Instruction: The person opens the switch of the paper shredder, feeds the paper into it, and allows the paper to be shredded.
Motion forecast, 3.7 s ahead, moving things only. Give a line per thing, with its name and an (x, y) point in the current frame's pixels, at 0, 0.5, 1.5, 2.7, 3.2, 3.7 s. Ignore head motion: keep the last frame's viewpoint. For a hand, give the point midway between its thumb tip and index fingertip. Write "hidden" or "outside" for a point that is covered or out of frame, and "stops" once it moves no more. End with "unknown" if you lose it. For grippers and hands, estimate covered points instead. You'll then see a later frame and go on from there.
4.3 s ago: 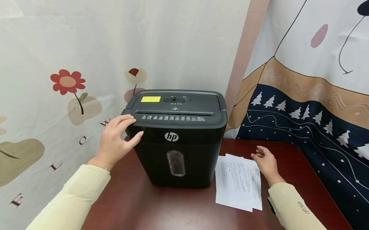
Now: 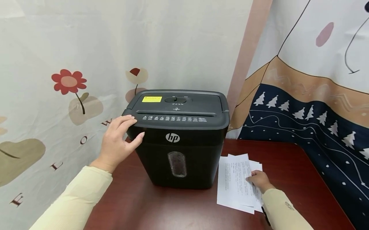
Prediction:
printed paper sheet: (236, 181) (238, 181) (243, 180) (252, 171) (257, 167) (262, 160)
right hand: (244, 180) (246, 180) (251, 180) (262, 172) (266, 168) (270, 161)

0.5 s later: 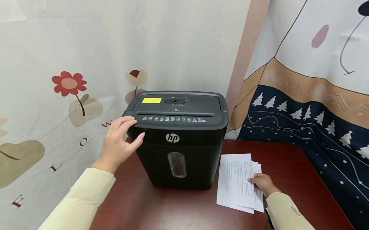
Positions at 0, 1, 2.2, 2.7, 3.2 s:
printed paper sheet: (237, 181) (242, 180) (251, 171) (255, 166) (260, 159)
right hand: (245, 180) (251, 180) (261, 172) (265, 168) (268, 161)

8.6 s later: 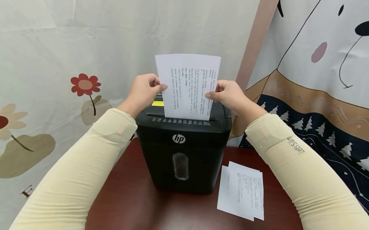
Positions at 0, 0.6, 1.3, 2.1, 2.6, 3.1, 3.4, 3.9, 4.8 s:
printed paper sheet: (187, 89) (185, 91) (184, 94) (184, 99) (183, 101) (182, 104) (182, 107) (183, 110) (182, 116)
left hand: (158, 88) (156, 92) (155, 94) (155, 96) (153, 98) (152, 100) (152, 101) (154, 105) (154, 109)
right hand: (200, 94) (198, 97) (198, 97) (198, 98) (196, 99) (198, 102) (199, 103) (200, 106) (200, 110)

